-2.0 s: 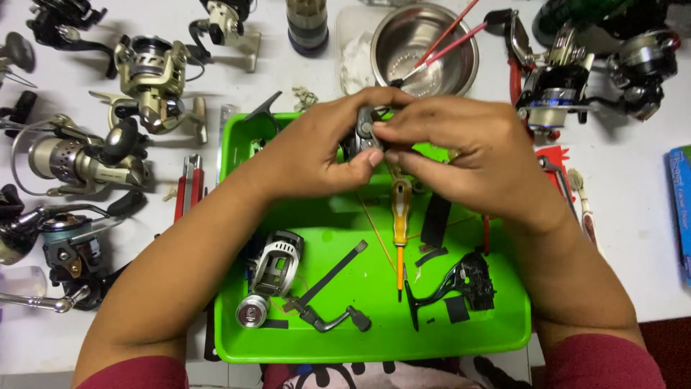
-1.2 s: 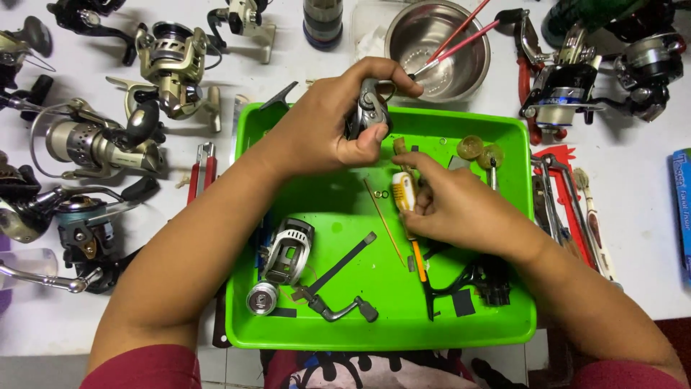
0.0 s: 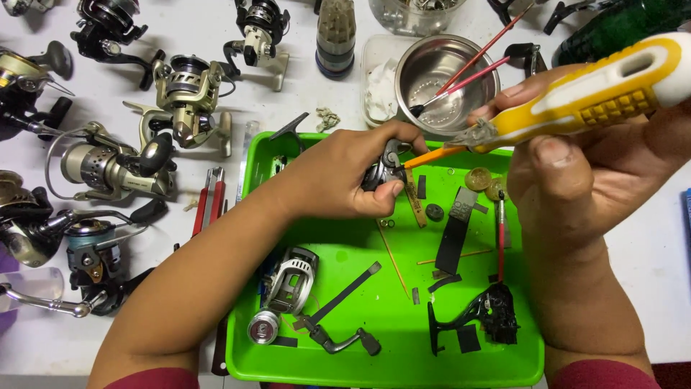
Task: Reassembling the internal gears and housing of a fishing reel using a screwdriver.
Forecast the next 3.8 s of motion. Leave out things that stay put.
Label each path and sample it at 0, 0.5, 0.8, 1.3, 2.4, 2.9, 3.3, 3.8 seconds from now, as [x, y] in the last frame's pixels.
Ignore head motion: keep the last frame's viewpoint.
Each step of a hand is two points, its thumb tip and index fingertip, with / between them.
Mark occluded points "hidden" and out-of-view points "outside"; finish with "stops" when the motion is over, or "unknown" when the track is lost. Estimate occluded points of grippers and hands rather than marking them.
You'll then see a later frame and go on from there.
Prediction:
yellow and white screwdriver: [534, 117] [533, 118] [529, 108] [528, 106] [534, 112] [518, 124] [520, 132] [516, 126]
right hand: [549, 139]/[664, 76] [533, 149]/[655, 59] [523, 140]/[664, 26] [462, 135]/outside [562, 115]/[631, 14] [553, 119]/[661, 47] [554, 144]/[644, 47] [564, 141]/[632, 64]

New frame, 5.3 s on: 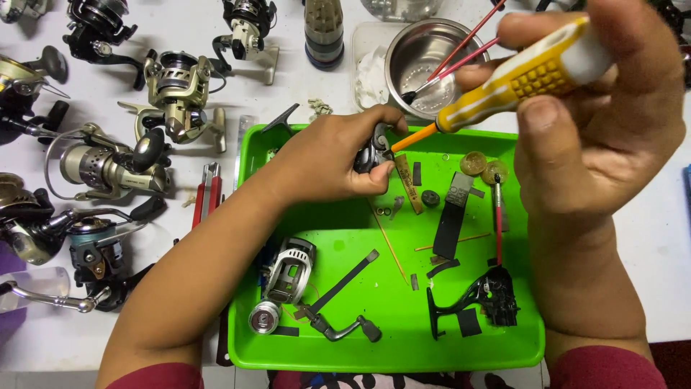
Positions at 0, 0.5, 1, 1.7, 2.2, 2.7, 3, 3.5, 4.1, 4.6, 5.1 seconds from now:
yellow and white screwdriver: [491, 97] [493, 94] [496, 98] [492, 101] [498, 97] [684, 74] [684, 165] [578, 212] stops
grey reel rotor with bail wire: [375, 150] [375, 150] [372, 148] [372, 144] [371, 144] [366, 129] [361, 116] [335, 107] [350, 107] [378, 117] [391, 195]
left hand: [384, 172]/[398, 132] [395, 170]/[403, 132] [390, 165]/[398, 124] [392, 159]/[397, 124] [394, 154]/[396, 121] [391, 146]/[396, 111] [387, 121]/[395, 97] [336, 65]/[368, 50] [340, 76]/[377, 46] [357, 94]/[392, 63] [356, 86]/[400, 92]
right hand: [537, 97]/outside [525, 103]/[611, 14] [486, 100]/[606, 14] [476, 103]/[600, 31] [487, 94]/[615, 23] outside [655, 151]/outside [559, 207]/[583, 166] [503, 196]/[514, 167] [359, 142]/[381, 81] [378, 216]/[381, 169]

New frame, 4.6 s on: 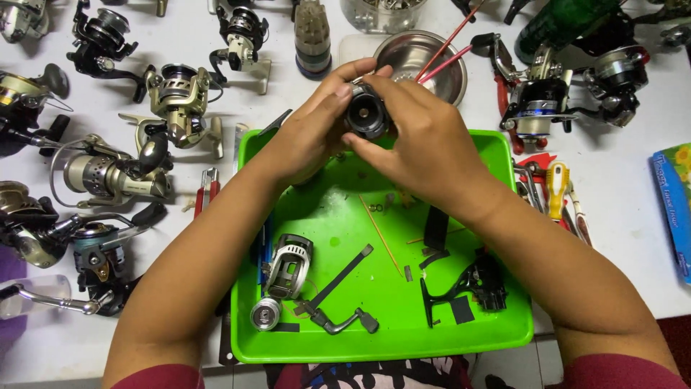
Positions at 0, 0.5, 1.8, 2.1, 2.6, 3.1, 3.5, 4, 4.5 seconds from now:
grey reel rotor with bail wire: [366, 112] [381, 185] [392, 178] [390, 179] [390, 178] [389, 178] [389, 177] stops
left hand: [346, 91]/[376, 64] [345, 83]/[384, 91] [387, 207]/[405, 155] [387, 211]/[402, 159] [386, 211]/[401, 160] [388, 211]/[403, 159] stops
right hand: [350, 137]/[366, 80] [370, 205]/[371, 161] [381, 199]/[401, 173] [380, 200]/[393, 176] [380, 201]/[396, 174] [379, 202]/[396, 178] [379, 202]/[402, 183] [380, 201]/[397, 179] [385, 196]/[410, 167]

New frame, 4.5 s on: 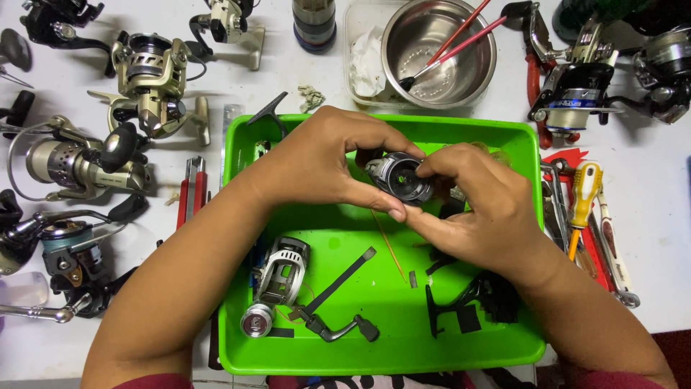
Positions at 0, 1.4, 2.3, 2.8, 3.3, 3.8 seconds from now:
grey reel rotor with bail wire: [403, 178] [415, 170] stops
left hand: [398, 220]/[417, 157] [410, 202]/[411, 167] [411, 204]/[411, 168] [410, 204]/[410, 168] [410, 205]/[404, 167] [411, 206]/[402, 168]
right hand: [393, 204]/[426, 173] [402, 195]/[443, 157] stops

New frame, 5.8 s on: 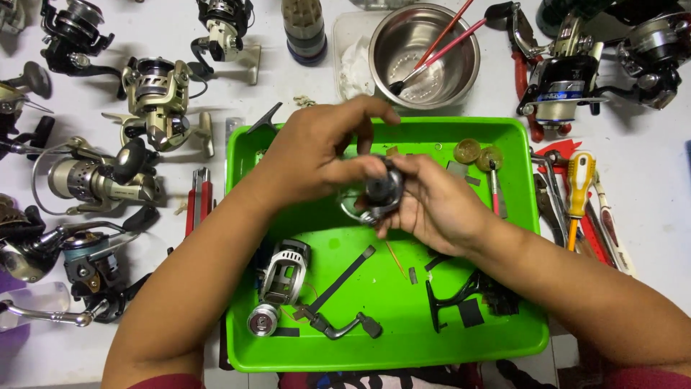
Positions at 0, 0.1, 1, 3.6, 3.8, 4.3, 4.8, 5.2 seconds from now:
grey reel rotor with bail wire: [382, 189] [394, 182] [405, 171] [397, 327] stops
grey reel body with foot and shaft: [266, 120] [266, 120] [266, 120] [292, 172] [291, 171] [324, 145] [366, 121] [363, 121]
left hand: [380, 167]/[391, 123] [362, 143]/[387, 111] [368, 147]/[383, 116] [223, 85]/[201, 100] [209, 95]/[180, 100] [364, 174]/[353, 66] [392, 146]/[385, 109] [390, 152]/[375, 114]
right hand: [394, 158]/[367, 173] [411, 152]/[364, 174] [423, 138]/[385, 147] [324, 173]/[293, 142] [319, 175]/[303, 152] [355, 166]/[339, 128] [403, 140]/[392, 92] [397, 124]/[385, 100]

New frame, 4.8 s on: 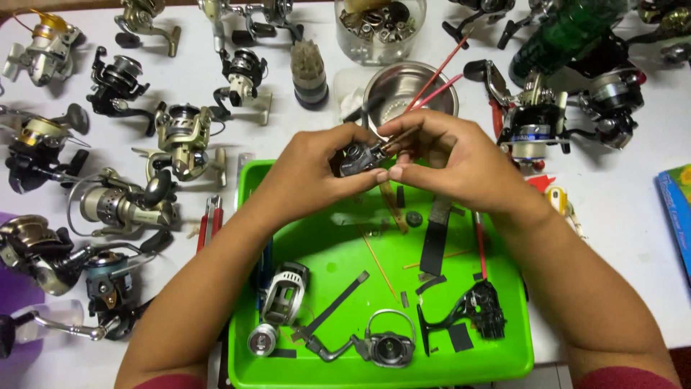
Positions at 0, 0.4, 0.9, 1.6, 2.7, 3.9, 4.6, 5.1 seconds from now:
grey reel body with foot and shaft: [358, 158] [355, 147] [373, 148] [371, 156] [363, 163] [375, 165] [383, 163] [385, 170]
left hand: [382, 178]/[376, 148] [381, 183]/[368, 152] [373, 178]/[380, 147] [366, 180]/[380, 139] [367, 187]/[384, 145] [374, 191]/[378, 119] [375, 184]/[380, 123] [368, 172]/[366, 162]
right hand: [390, 173]/[381, 135] [386, 160]/[376, 140] [397, 158]/[385, 135] [399, 167]/[389, 141] [392, 175]/[392, 148] [390, 186]/[390, 140] [388, 185]/[392, 150] [395, 185]/[387, 158]

